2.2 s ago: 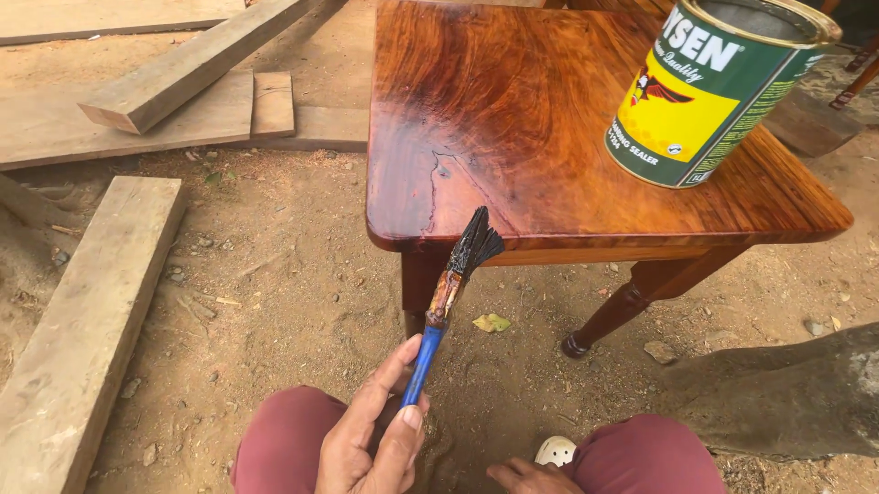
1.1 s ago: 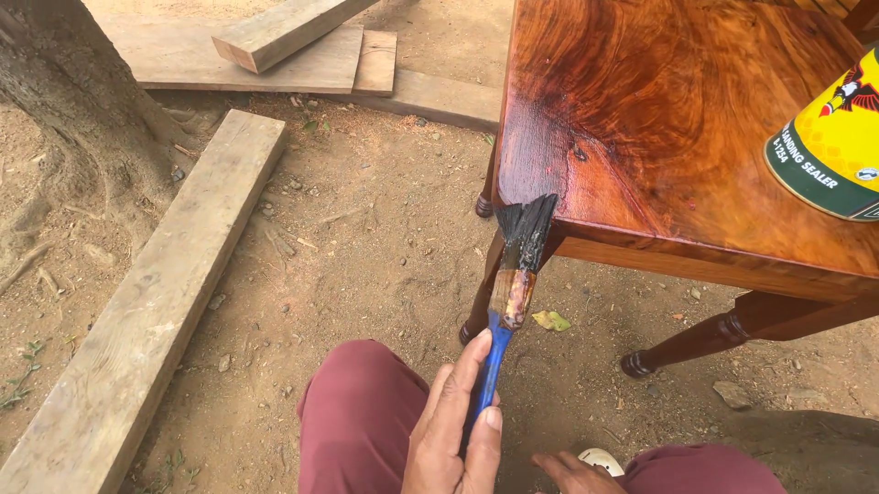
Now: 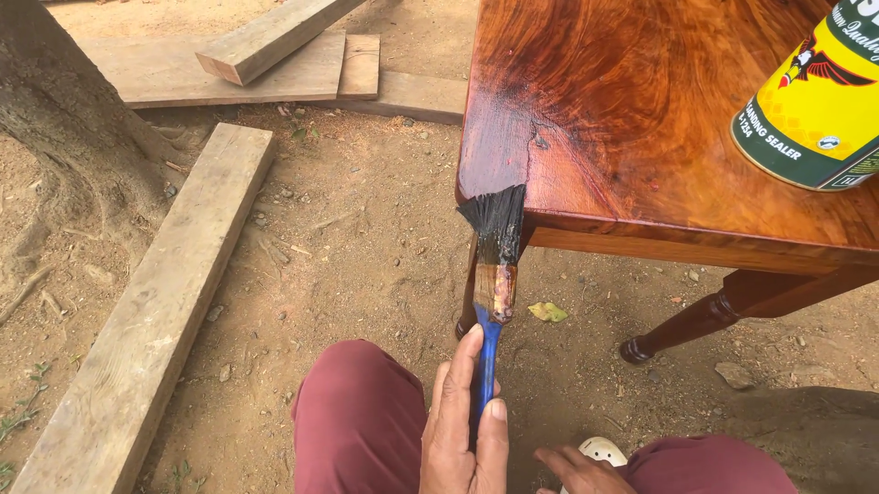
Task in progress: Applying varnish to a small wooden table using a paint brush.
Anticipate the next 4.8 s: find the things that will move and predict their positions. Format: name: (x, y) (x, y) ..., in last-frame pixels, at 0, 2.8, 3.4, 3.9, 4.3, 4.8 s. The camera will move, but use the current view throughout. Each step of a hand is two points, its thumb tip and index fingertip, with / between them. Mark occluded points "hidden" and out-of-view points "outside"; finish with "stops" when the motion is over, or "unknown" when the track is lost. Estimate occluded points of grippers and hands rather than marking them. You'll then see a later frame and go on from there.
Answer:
blue-handled paint brush: (494, 296) (452, 288) (714, 375) outside (773, 316) (855, 315)
left hand: (490, 400)/(468, 333) (424, 392)/(415, 332) (639, 446)/(655, 393) (815, 372)/(820, 329) (727, 393)/(724, 336) (800, 379)/(802, 335)

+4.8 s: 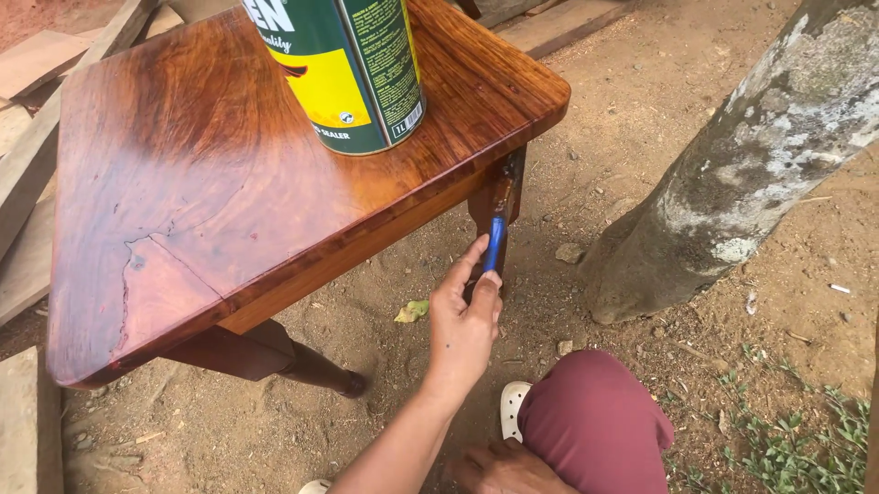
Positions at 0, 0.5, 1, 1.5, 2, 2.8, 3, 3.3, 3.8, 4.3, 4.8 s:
blue-handled paint brush: (503, 203) (487, 205) (441, 230) (308, 312) (166, 421) (214, 403) (237, 394) (253, 396) (293, 399) (316, 412) (237, 410)
left hand: (500, 278)/(492, 238) (488, 281)/(476, 239) (434, 307)/(426, 263) (301, 408)/(299, 357) outside/(165, 470) (255, 479)/(239, 431) (275, 461)/(281, 422) (291, 453)/(298, 422) (326, 451)/(334, 431) (334, 452)/(346, 441) (248, 482)/(279, 448)
right hand: (475, 493)/(458, 465) (478, 489)/(466, 464) (490, 487)/(466, 458) (482, 478)/(468, 442) (487, 474)/(476, 433) (482, 475)/(472, 434) (481, 481)/(472, 438) (478, 489)/(467, 443) (471, 487)/(457, 442) (466, 486)/(453, 440) (474, 484)/(460, 438)

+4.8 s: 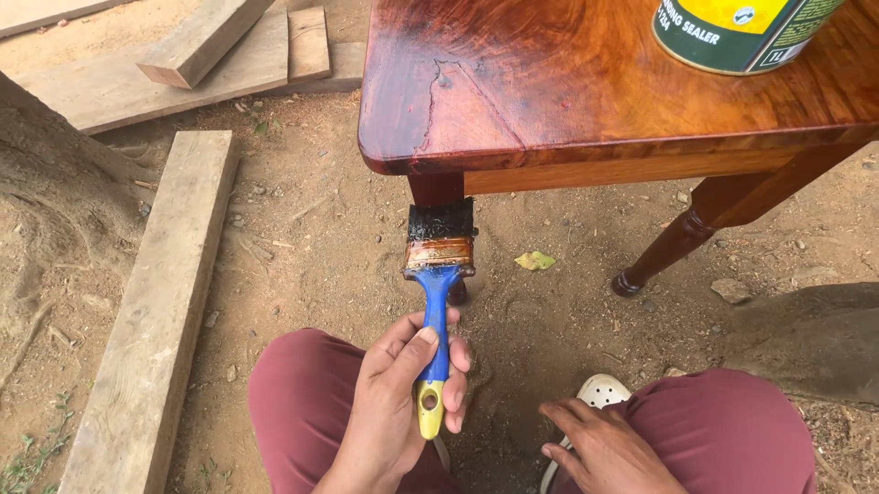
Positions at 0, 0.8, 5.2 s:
blue-handled paint brush: (439, 268) (483, 321) (633, 247)
left hand: (428, 331)/(454, 319) (468, 377)/(478, 371) (605, 275)/(603, 265)

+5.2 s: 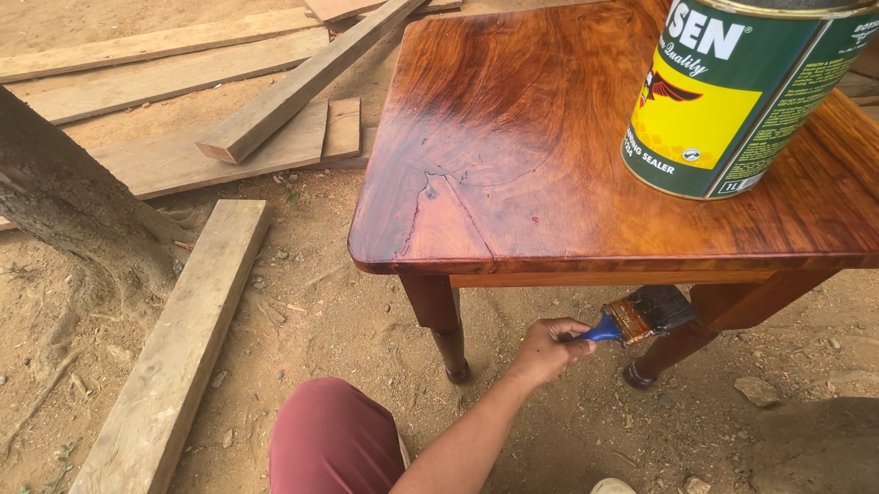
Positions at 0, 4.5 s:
blue-handled paint brush: (625, 322) (610, 444)
left hand: (595, 350)/(595, 338) outside/(543, 493)

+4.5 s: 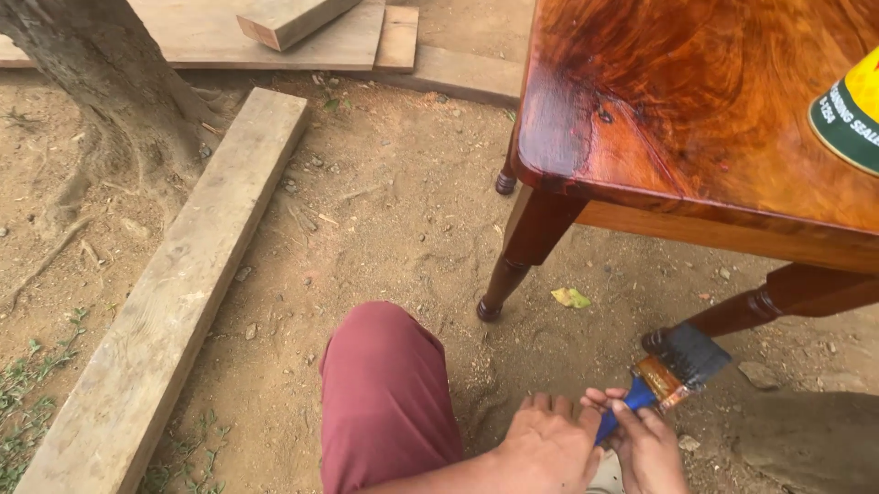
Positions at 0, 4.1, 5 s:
blue-handled paint brush: (657, 383) (575, 265) (594, 279)

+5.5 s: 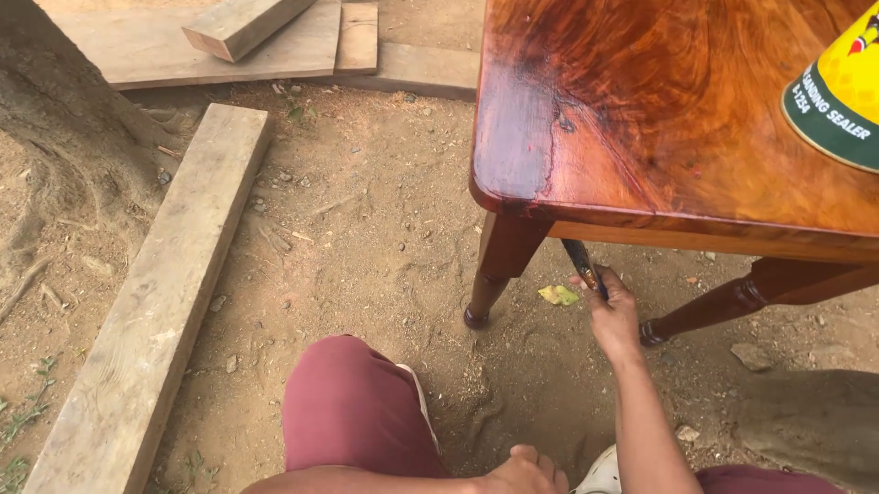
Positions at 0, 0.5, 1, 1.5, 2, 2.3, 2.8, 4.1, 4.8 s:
blue-handled paint brush: (586, 269) (567, 262) (556, 269) (568, 282) (595, 265) (598, 256) (570, 260) (567, 271) (576, 263)
left hand: outside/(542, 480) outside outside/(553, 493) stops
right hand: (585, 282)/(580, 273) (569, 278)/(564, 257) (570, 289)/(569, 264) (609, 301)/(591, 278) (630, 283)/(620, 255) (620, 274)/(620, 248) (593, 285)/(588, 256) (586, 294)/(582, 272) (585, 284)/(582, 262)

